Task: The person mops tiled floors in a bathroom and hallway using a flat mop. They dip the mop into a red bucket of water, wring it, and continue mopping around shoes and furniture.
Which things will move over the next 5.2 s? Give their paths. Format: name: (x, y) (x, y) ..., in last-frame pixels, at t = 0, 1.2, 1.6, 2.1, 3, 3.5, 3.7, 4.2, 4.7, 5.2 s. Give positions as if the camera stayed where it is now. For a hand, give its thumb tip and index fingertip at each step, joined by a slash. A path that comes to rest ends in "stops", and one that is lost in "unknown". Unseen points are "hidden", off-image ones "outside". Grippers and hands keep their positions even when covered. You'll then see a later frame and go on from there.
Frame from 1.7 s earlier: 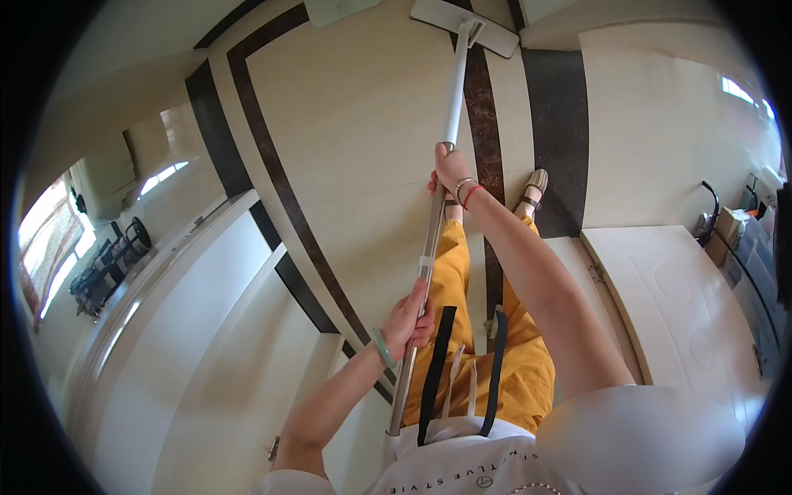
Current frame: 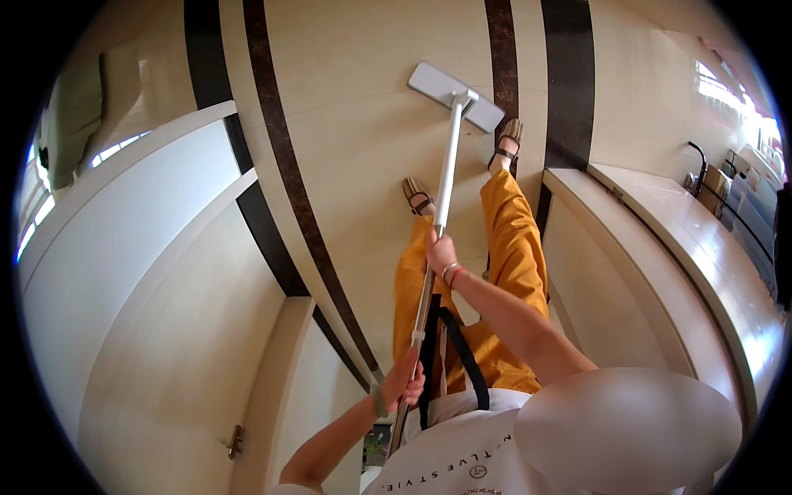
white flat mop with metal pole: (441, 220) (532, 195) (424, 297) (392, 304) (402, 325) (382, 310) (349, 290) (371, 330) (402, 361) (340, 322)
left hand: (413, 349)/(418, 375) (490, 301)/(485, 326) (400, 394)/(403, 411) (386, 393)/(393, 408) (413, 405)/(422, 417) (403, 383)/(414, 395) (377, 359)/(388, 369) (397, 391)/(406, 400) (420, 419)/(427, 428) (376, 374)/(388, 383)
right hand: (430, 227)/(430, 243) (511, 193)/(504, 207) (415, 299)/(414, 310) (389, 305)/(393, 314) (404, 325)/(410, 332) (387, 304)/(394, 308) (356, 276)/(364, 281) (377, 325)/(383, 327) (402, 362)/(408, 366) (350, 309)/(356, 311)

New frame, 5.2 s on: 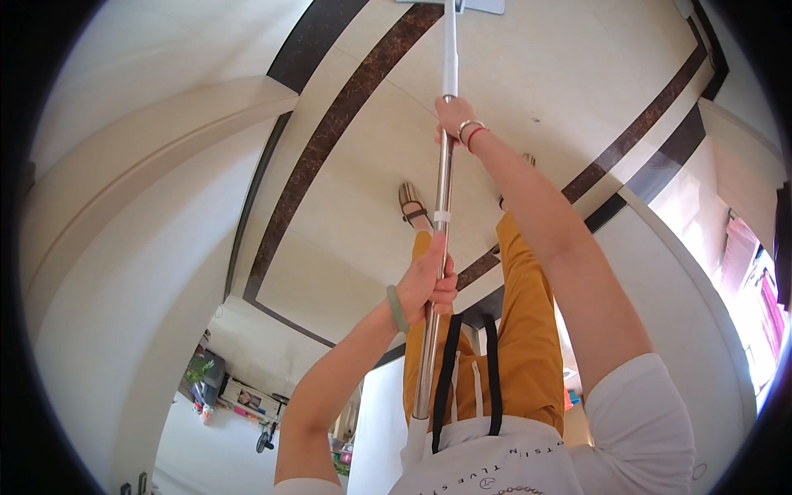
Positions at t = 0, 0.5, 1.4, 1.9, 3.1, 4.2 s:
white flat mop with metal pole: (450, 89) (503, 196) (495, 254) (464, 254) (385, 261) (449, 354)
left hand: (438, 235)/(446, 273) (451, 316)/(441, 342) (428, 348)/(411, 367) (390, 349)/(383, 368) (399, 365)/(411, 379) (477, 423)/(487, 432)
right hand: (441, 103)/(440, 117) (487, 195)/(483, 205) (473, 243)/(467, 247) (442, 234)/(434, 240) (387, 255)/(394, 260) (450, 353)/(458, 353)

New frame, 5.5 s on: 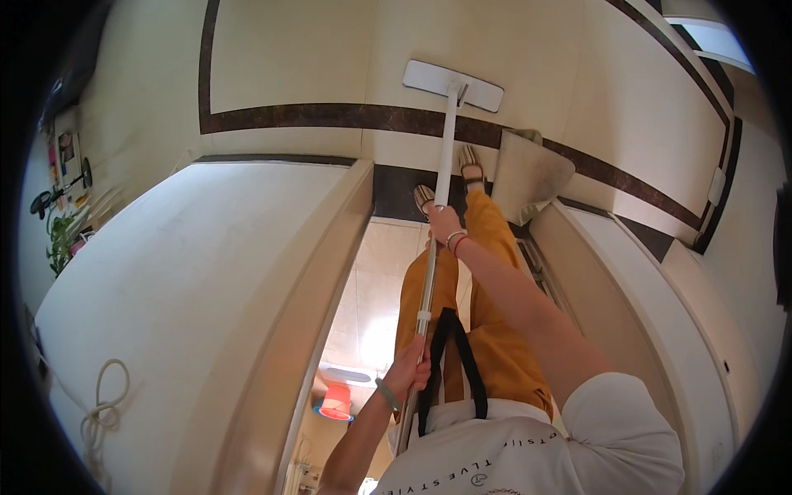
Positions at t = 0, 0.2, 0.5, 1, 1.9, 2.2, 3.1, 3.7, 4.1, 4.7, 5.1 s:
white flat mop with metal pole: (442, 198) (432, 230) (428, 233) (430, 232) (409, 299) (405, 318) (418, 363) (425, 359) (376, 365) (358, 386) (344, 367)
left hand: (420, 335)/(426, 358) (410, 361)/(416, 383) (406, 364)/(415, 387) (406, 361)/(415, 384) (382, 385)/(386, 401) (382, 401)/(386, 415) (392, 425)/(392, 435) (389, 409)/(388, 416) (358, 420)/(361, 426) (372, 437)/(377, 444) (364, 416)/(370, 424)
right hand: (427, 205)/(429, 220) (420, 233)/(424, 246) (415, 237)/(418, 250) (414, 232)/(413, 245) (399, 290)/(397, 298) (395, 308)/(394, 314) (413, 356)/(411, 360) (426, 339)/(425, 343) (378, 349)/(378, 351) (364, 381)/(368, 385) (353, 356)/(358, 360)

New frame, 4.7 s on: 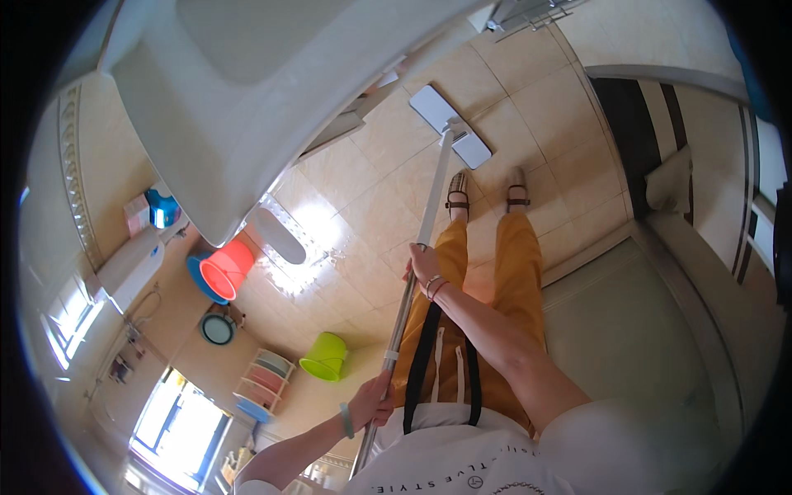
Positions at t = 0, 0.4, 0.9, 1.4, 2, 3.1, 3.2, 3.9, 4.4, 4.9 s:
white flat mop with metal pole: (424, 236) (480, 167) (506, 122) (372, 262) (482, 126) (371, 234) (403, 200) (389, 248) (359, 273) (519, 141)
left hand: (387, 372)/(390, 395) (442, 306)/(438, 335) (458, 246)/(461, 273) (347, 382)/(353, 399) (448, 246)/(442, 275) (359, 350)/(365, 375) (386, 322)/(390, 350) (348, 361)/(350, 379) (343, 384)/(347, 402) (476, 253)/(466, 279)
right hand: (411, 241)/(410, 254) (472, 174)/(474, 187) (502, 134)/(500, 141) (377, 267)/(382, 272) (490, 133)/(492, 138) (391, 235)/(395, 240) (423, 203)/(427, 208) (385, 255)/(389, 258) (362, 277)/(367, 282) (513, 147)/(514, 152)

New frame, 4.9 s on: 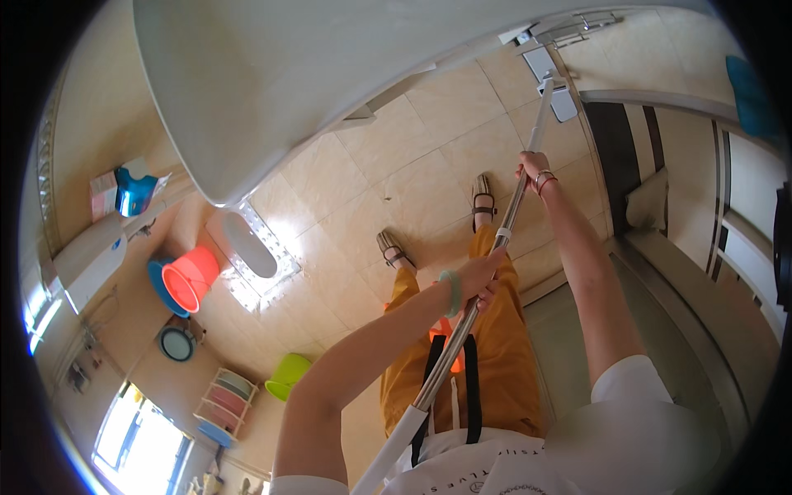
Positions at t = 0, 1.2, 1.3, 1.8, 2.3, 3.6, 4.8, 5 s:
white flat mop with metal pole: (535, 145) (510, 204) (549, 206) (584, 261) (555, 300) (349, 280) (279, 256) (304, 295)
left hand: (499, 251)/(489, 279) (464, 324)/(459, 354) (507, 311)/(496, 343) (546, 333)/(535, 356) (508, 352)/(490, 367) (320, 397)/(323, 417) (277, 361)/(283, 378) (299, 396)/(306, 413)
right hand: (518, 155)/(518, 160) (478, 212)/(476, 220) (516, 209)/(511, 217) (555, 256)/(551, 262) (530, 292)/(526, 296) (341, 283)/(342, 289) (300, 256)/(306, 254) (318, 298)/(327, 295)

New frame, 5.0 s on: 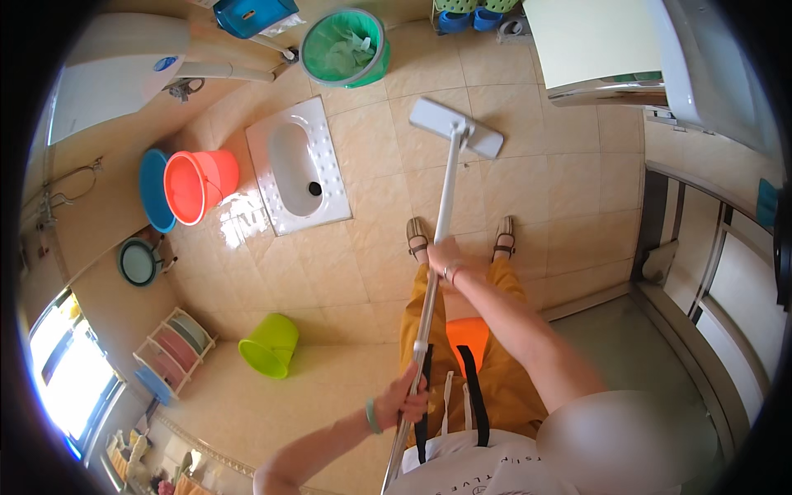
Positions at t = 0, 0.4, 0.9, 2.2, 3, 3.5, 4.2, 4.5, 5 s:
white flat mop with metal pole: (442, 231) (459, 254) (409, 228) (410, 250) (250, 347) (169, 327) (171, 338) (169, 348) (167, 370)
left hand: (412, 362)/(419, 388) (404, 368)/(399, 393) (312, 336)/(306, 357) (382, 384)/(380, 405) (276, 462)/(278, 480) (226, 419)/(241, 423) (194, 427)/(204, 439) (191, 434)/(202, 443) (168, 408)/(176, 419)
right hand: (430, 245)/(435, 245) (444, 263)/(446, 268) (391, 235)/(393, 240) (405, 258)/(408, 265) (276, 330)/(284, 341) (189, 316)/(194, 322) (191, 337)/(193, 342) (180, 351)/(183, 354) (174, 380)/(179, 381)

